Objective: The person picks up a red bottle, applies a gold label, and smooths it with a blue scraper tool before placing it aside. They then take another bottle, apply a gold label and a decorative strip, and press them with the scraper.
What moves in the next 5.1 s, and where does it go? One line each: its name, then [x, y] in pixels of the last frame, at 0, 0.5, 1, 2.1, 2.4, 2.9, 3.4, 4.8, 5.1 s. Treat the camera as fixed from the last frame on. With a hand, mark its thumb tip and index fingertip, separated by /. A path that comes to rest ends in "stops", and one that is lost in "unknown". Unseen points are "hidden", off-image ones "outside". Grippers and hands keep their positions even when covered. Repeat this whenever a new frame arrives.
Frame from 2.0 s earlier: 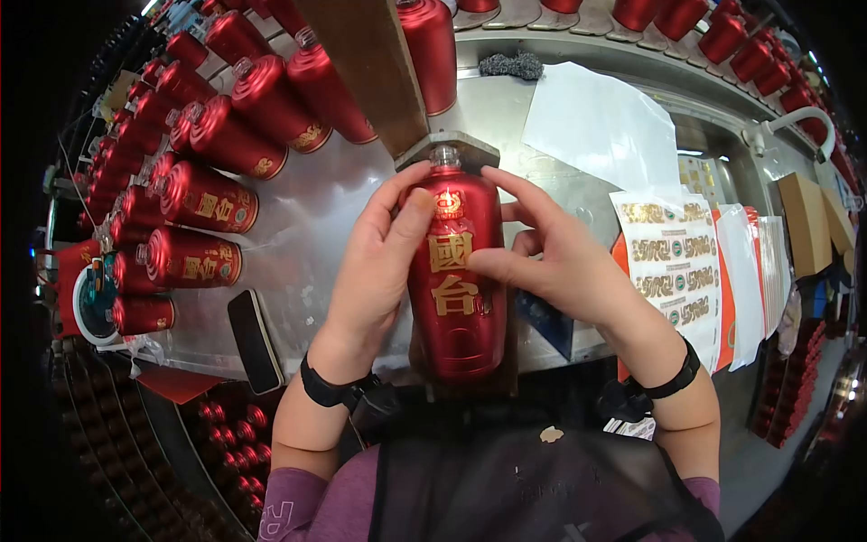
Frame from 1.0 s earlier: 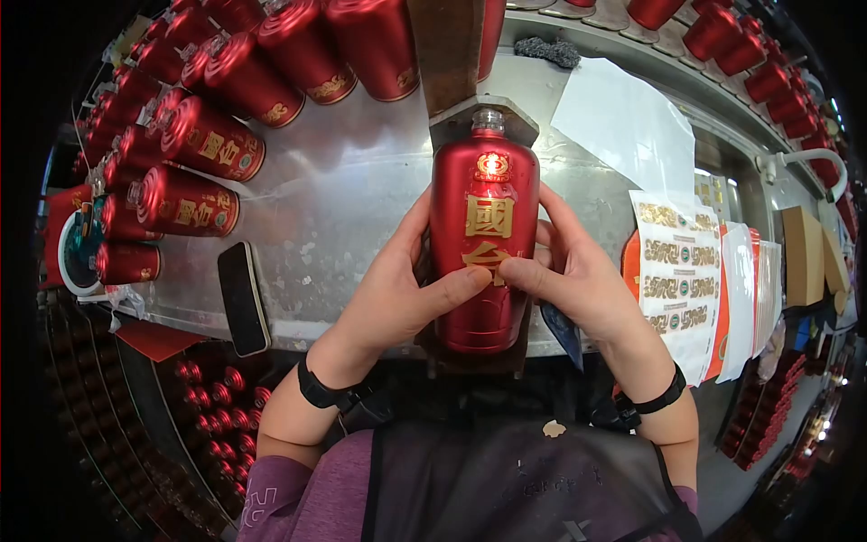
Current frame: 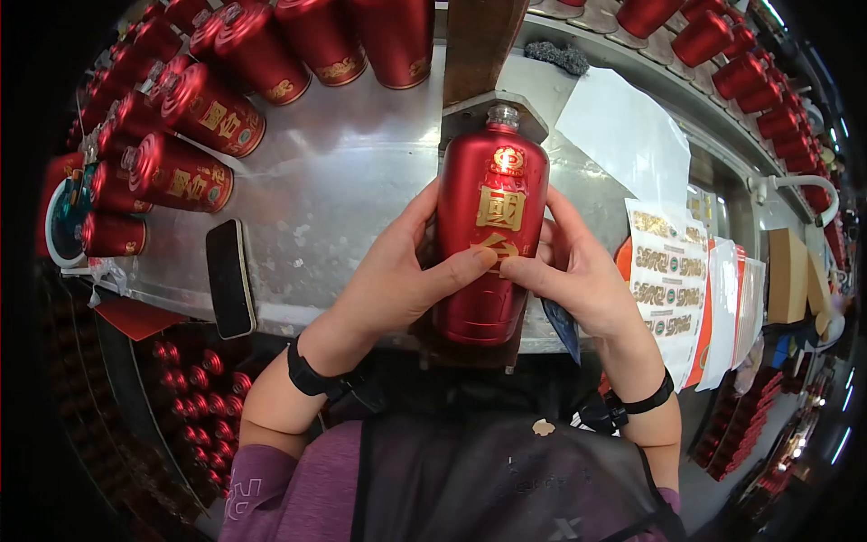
red bottle with gold characters: [489, 233] [487, 227] [488, 230] [495, 196] [496, 186] [493, 197] [493, 204] [487, 210] [485, 208]
blue plastic scraper: [562, 325] [578, 169] [561, 86] [580, 152] [573, 144] [564, 132] [605, 136] [557, 118] [578, 121]
left hand: [493, 254]/[475, 177] [494, 290]/[439, 160] [491, 290]/[445, 157] [488, 189]/[484, 125] [504, 178]/[500, 119] [499, 170]/[503, 128] [498, 164]/[506, 134] [500, 223]/[467, 126] [503, 222]/[467, 125]
right hand: [505, 265]/[520, 180] [577, 169]/[576, 121] [550, 99]/[548, 78] [580, 155]/[574, 127] [570, 145]/[561, 119] [565, 136]/[554, 110] [606, 130]/[606, 103] [543, 123]/[542, 109] [564, 112]/[566, 103]

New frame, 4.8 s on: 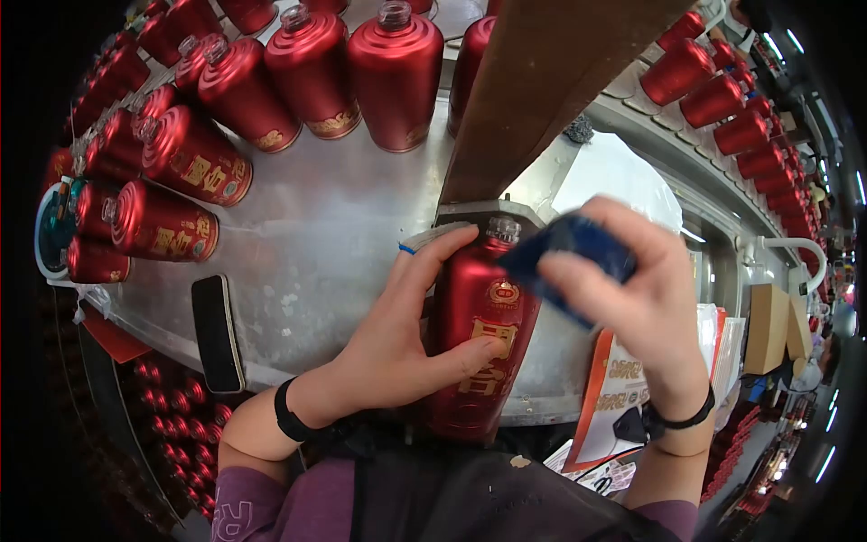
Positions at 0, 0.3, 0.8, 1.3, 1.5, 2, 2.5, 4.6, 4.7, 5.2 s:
blue plastic scraper: [566, 264] [586, 257] [576, 304] [576, 297] [572, 294] [570, 295] [568, 292] hidden hidden [583, 279]
left hand: [493, 352]/[467, 237] [496, 354]/[468, 235] [488, 340]/[482, 240] [480, 324]/[480, 241] [483, 318]/[487, 239] [512, 306]/[506, 244] [496, 307]/[501, 247] [506, 313]/[508, 253] [505, 312]/[508, 252] [487, 308]/[494, 247]
right hand: [552, 274]/[551, 245] [574, 248]/[577, 231] [569, 307]/[571, 288] [572, 294]/[567, 270] [567, 294]/[561, 269] [566, 293]/[558, 268] [565, 287]/[559, 265] unknown

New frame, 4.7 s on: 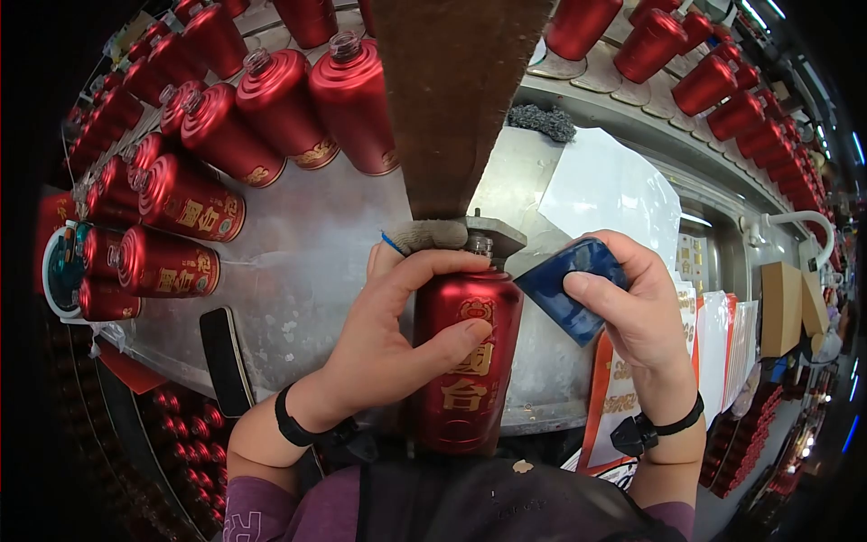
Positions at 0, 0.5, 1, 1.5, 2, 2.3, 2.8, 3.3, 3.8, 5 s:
blue plastic scraper: hidden [551, 290] [508, 286] [503, 287] [532, 318] [469, 410] [437, 449] [576, 363] [498, 435] [808, 334]
blank white backing sheet: [610, 190] [610, 190] [610, 190] [610, 190] [610, 190] [610, 190] [610, 190] [610, 190] [610, 190] [797, 267]
left hand: [477, 329]/[476, 268] [462, 325]/[465, 264] [477, 330]/[463, 261] [473, 348]/[447, 250] [452, 455]/[407, 300] [457, 448]/[404, 304] [458, 444]/[402, 300] [463, 452]/[411, 306] [467, 449]/[417, 320] [420, 447]/[411, 395]

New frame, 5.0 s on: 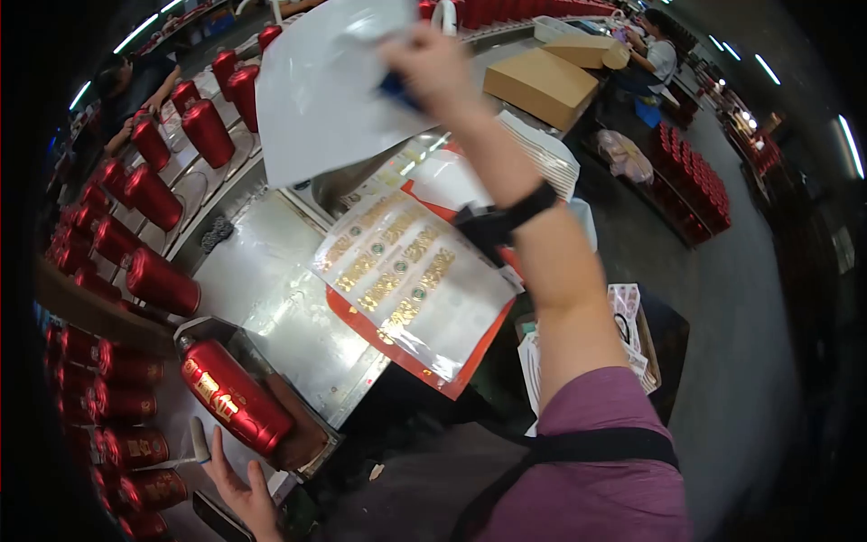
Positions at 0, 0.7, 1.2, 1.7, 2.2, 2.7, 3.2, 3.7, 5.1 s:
blue plastic scraper: [397, 89] [616, 201] hidden hidden hidden [335, 77] [319, 104] [398, 162] hidden
blank white backing sheet: [339, 92] [596, 208] hidden hidden hidden hidden hidden hidden hidden
sheet of gold character decals: [396, 169] [396, 169] [396, 169] [389, 197] [387, 191] [305, 144] [237, 167] [278, 216] [278, 216]
left hand: [249, 459]/[213, 430] [231, 452]/[208, 427] [245, 475]/[234, 461] [251, 471]/[247, 466] [246, 468]/[243, 464] [250, 474]/[242, 465] [251, 479]/[239, 469] [252, 473]/[244, 462] [285, 428]/[239, 393]
right hand: [383, 52]/[393, 58] [611, 181]/[612, 183] [383, 145]/[370, 144] [351, 204]/[358, 201] [359, 187]/[363, 186] [301, 78]/[304, 76] [288, 104]/[297, 107] [357, 169]/[362, 169] [274, 408]/[259, 405]

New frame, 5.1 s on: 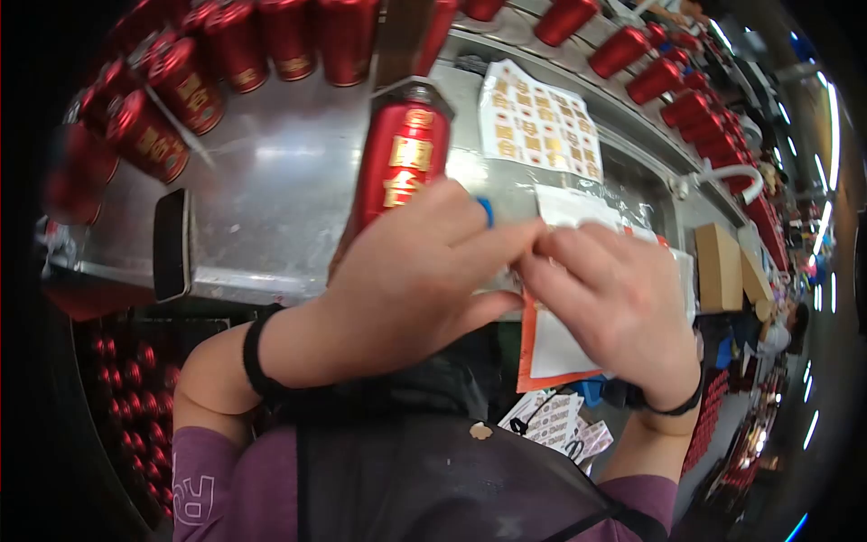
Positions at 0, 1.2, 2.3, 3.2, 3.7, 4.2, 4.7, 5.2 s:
red bottle with gold characters: [402, 169] [402, 169] [402, 169] [402, 169] [399, 186] stops
blue plastic scraper: hidden [476, 296] [472, 285] [475, 285] [478, 282] [480, 284] [479, 282] [502, 267]
gold decorative strip with green emblem: hidden [406, 247] [412, 247] [420, 249] [401, 246] [394, 242] [388, 240] [378, 241]
left hand: [499, 305]/[533, 235] [320, 224]/[328, 227] [324, 219]/[334, 221] [306, 205]/[299, 176] [386, 222]/[367, 171] [383, 220]/[370, 171] [380, 217]/[370, 168] [398, 285]/[365, 153]
right hand: [545, 289]/[541, 271] [428, 248]/[441, 250] [427, 238]/[435, 243] [431, 238]/[441, 240] [433, 235]/[439, 238] [435, 238]/[439, 241] [433, 236]/[438, 241] [477, 207]/[463, 203]

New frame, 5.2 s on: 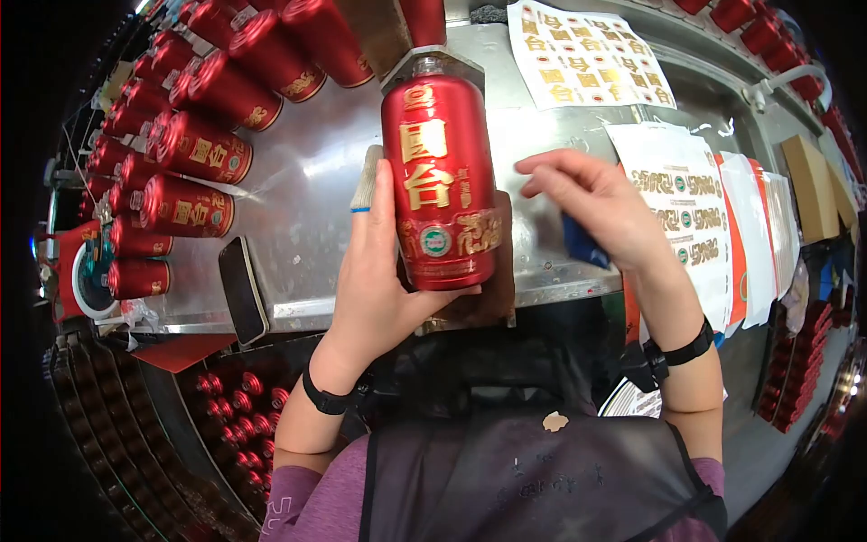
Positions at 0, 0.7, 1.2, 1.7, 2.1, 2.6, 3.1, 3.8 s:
blue plastic scraper: [584, 243] [530, 292] [530, 294] [507, 224] [560, 204] [562, 170] [572, 183] [563, 218]
left hand: [468, 286]/[378, 158] [443, 227]/[399, 161] [439, 227]/[402, 162] unknown
right hand: [535, 177]/[520, 174] [481, 232]/[484, 171] [478, 238]/[483, 173] [504, 230]/[500, 193] [551, 204]/[544, 184] [553, 177]/[554, 152] [562, 194]/[565, 169] [554, 228]/[568, 195]

